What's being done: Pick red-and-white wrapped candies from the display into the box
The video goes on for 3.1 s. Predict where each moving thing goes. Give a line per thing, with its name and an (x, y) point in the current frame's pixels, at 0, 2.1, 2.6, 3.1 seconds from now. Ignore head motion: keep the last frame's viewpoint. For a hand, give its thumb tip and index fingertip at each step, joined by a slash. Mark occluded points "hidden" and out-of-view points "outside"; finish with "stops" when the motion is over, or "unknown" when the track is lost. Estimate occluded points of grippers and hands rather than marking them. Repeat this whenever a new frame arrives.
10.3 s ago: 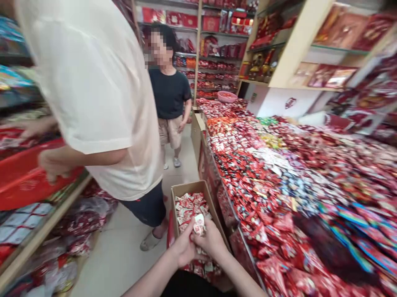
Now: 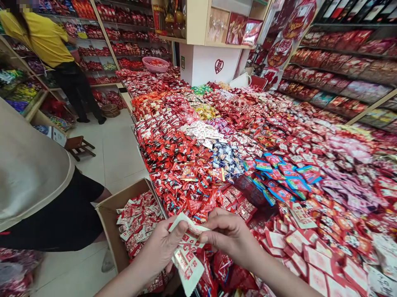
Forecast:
bunch of red-and-white wrapped candies: (187, 256) hidden hidden (195, 229)
right hand: (198, 238)/(200, 235) (230, 191)/(231, 188) (231, 192)/(233, 191) (219, 209)/(219, 216)

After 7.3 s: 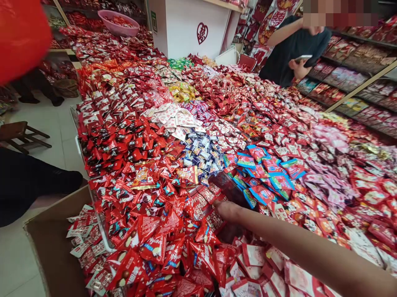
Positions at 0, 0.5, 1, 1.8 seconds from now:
right hand: (220, 216)/(220, 214) (220, 218)/(221, 217) (176, 250)/(175, 245) outside

